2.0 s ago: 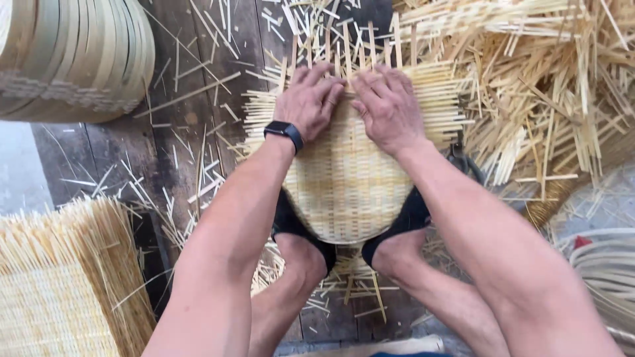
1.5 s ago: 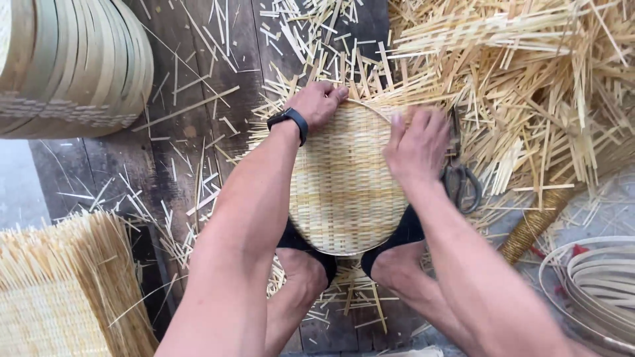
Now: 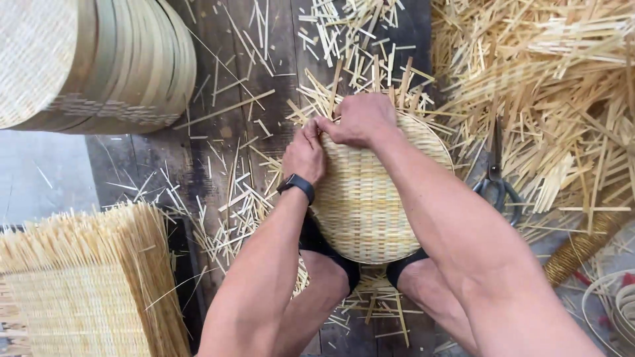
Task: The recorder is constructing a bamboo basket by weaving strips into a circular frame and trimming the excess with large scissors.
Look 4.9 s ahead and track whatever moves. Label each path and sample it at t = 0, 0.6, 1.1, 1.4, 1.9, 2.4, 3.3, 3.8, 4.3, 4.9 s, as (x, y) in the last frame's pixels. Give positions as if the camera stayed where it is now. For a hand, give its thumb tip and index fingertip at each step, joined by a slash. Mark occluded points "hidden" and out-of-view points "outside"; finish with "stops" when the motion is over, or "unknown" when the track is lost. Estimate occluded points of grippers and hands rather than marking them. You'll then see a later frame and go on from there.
round woven bamboo tray: (379, 186) (379, 153) (367, 184) (380, 141) (368, 186) (359, 187) (364, 192) (364, 195) stops
large metal scissors: (495, 177) (495, 177) (495, 177) (495, 177) (495, 177) (484, 189) (454, 173) (445, 168) stops
left hand: (307, 121)/(309, 135) (272, 136)/(274, 142) (299, 181)/(291, 174) (242, 180)/(267, 180) (279, 159)/(292, 155) (398, 202)/(351, 164) (397, 219)/(338, 168) (392, 230)/(348, 166) (382, 239)/(362, 165) (371, 246)/(379, 170)
right hand: (312, 122)/(340, 127) (630, 218)/outside (447, 213)/(456, 203) (522, 192)/(502, 198) (476, 204)/(454, 196) (476, 227)/(488, 216) (451, 183)/(481, 173) (443, 184)/(473, 171) (446, 180)/(475, 166) (465, 182)/(473, 173)

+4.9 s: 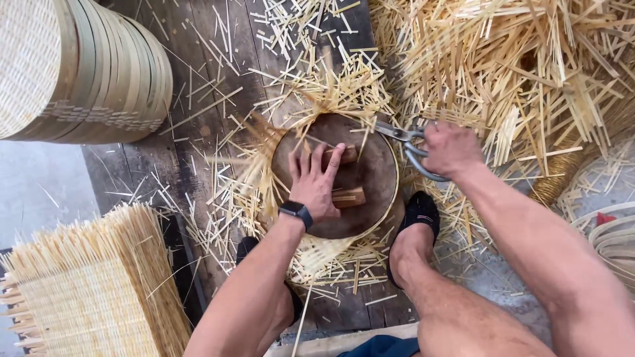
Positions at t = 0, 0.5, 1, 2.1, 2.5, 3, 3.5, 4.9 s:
large metal scissors: (407, 137) (403, 136) (415, 146) (410, 141) (417, 145) (417, 146) (412, 159) (403, 141)
left hand: (346, 217)/(339, 144) (353, 147)/(292, 163) (366, 163)/(303, 151) (372, 203)/(337, 143) (354, 213)/(350, 152) (345, 213)/(359, 161) (356, 206)/(363, 165) (376, 181)/(363, 164)
right hand: (429, 147)/(436, 138) (427, 149)/(436, 138) (431, 150)/(444, 143) (425, 148)/(438, 143) (430, 154)/(443, 145) (428, 159)/(445, 149) (425, 175)/(445, 174) (418, 153)/(435, 135)

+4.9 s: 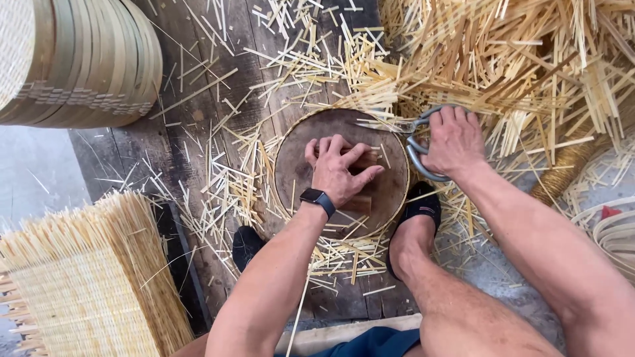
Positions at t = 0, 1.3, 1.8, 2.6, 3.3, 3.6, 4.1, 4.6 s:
large metal scissors: (409, 129) (410, 128) (414, 131) (409, 130) (461, 124) stops
left hand: (379, 171)/(366, 153) (373, 178)/(325, 138) (370, 192)/(336, 137) (360, 213)/(359, 152) (377, 128)/(368, 120) (372, 122)/(364, 112) (288, 142)/(281, 137) (279, 192)/(274, 195)
right hand: (423, 142)/(443, 123) (423, 144)/(441, 140) (428, 140)/(446, 128) (425, 142)/(446, 135) (398, 167)/(404, 164) (400, 167)/(408, 164) (395, 187)/(406, 184) (397, 187)/(406, 181)

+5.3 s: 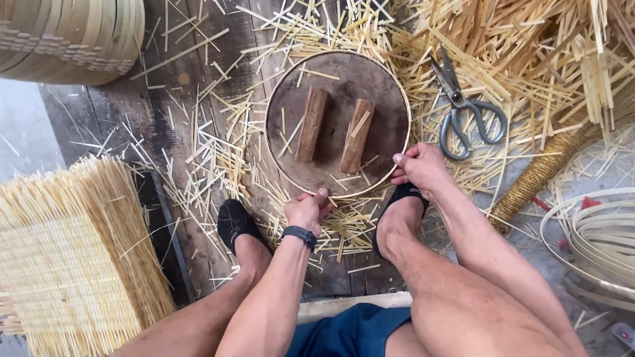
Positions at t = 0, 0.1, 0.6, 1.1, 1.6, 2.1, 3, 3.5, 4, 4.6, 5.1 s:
round woven bamboo tray: (338, 124) (337, 126) (319, 114) (334, 59) (308, 70) (279, 94) (346, 101) outside outside outside outside
round dark wooden mold: (338, 124) (338, 126) (327, 110) (349, 78) (377, 149) (381, 114) (338, 116) (315, 118) stops
square woven bamboo mat: (52, 268) (52, 268) (52, 268) (52, 268) (52, 268) (52, 268) (52, 268) (52, 268) (52, 268) (52, 268) (48, 281)
left hand: (323, 191)/(311, 196) (316, 188)/(302, 192) (273, 117)/(262, 133) (318, 76)/(304, 58) (258, 54)/(255, 38) (175, 27)/(195, 53) (321, 190)/(345, 168) outside outside outside (111, 253)/(93, 260)
right hand: (396, 157)/(403, 159) (395, 156)/(402, 158) (319, 110)/(338, 105) (331, 101)/(321, 83) (385, 149)/(378, 128) (390, 173)/(377, 159) (401, 189)/(392, 179) (402, 191)/(394, 179) (405, 190)/(396, 178) (403, 188)/(395, 177) (400, 186)/(389, 175)

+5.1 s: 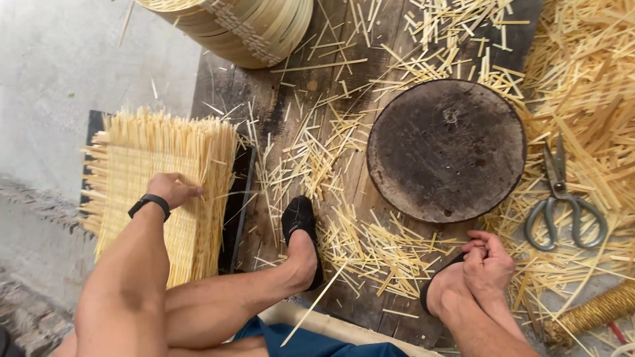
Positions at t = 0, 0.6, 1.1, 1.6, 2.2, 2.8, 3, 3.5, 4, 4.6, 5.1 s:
square woven bamboo mat: (154, 193) (180, 185) (135, 171) (428, 99) (451, 167) (453, 167) (458, 166) (469, 149) (469, 149) (468, 148) (464, 144)
left hand: (203, 194)/(186, 194) (230, 175)/(195, 155) (229, 187)/(220, 165) (379, 209)/(426, 188) (396, 176)/(376, 146) (412, 208)/(421, 155) (407, 213)/(454, 187) (422, 228)/(466, 185) (422, 231)/(469, 183) stops
right hand: (478, 248)/(470, 233) (485, 246)/(479, 233) (486, 244)/(478, 230) (590, 220)/(548, 195) (519, 205)/(525, 195) (525, 207)/(531, 197) (528, 208)/(534, 198) outside outside outside outside

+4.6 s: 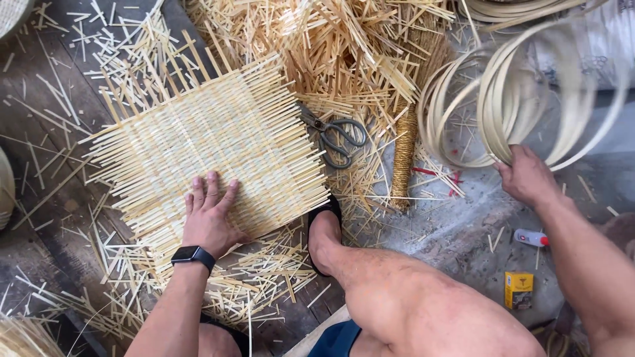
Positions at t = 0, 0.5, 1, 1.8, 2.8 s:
single bamboo hoop: (556, 94) (536, 107) (337, 55) (197, 162) (222, 162)
bunch of bamboo hoops: (491, 104) (478, 115) stops
left hand: (248, 239)/(236, 179) (246, 239)/(233, 178) (200, 151)/(225, 138) (71, 203)/(97, 216) (166, 200)/(158, 197)
right hand: (499, 163)/(510, 151) (519, 148)/(523, 135) (388, 164)/(383, 157) (254, 87)/(240, 77) (281, 139)/(281, 134)

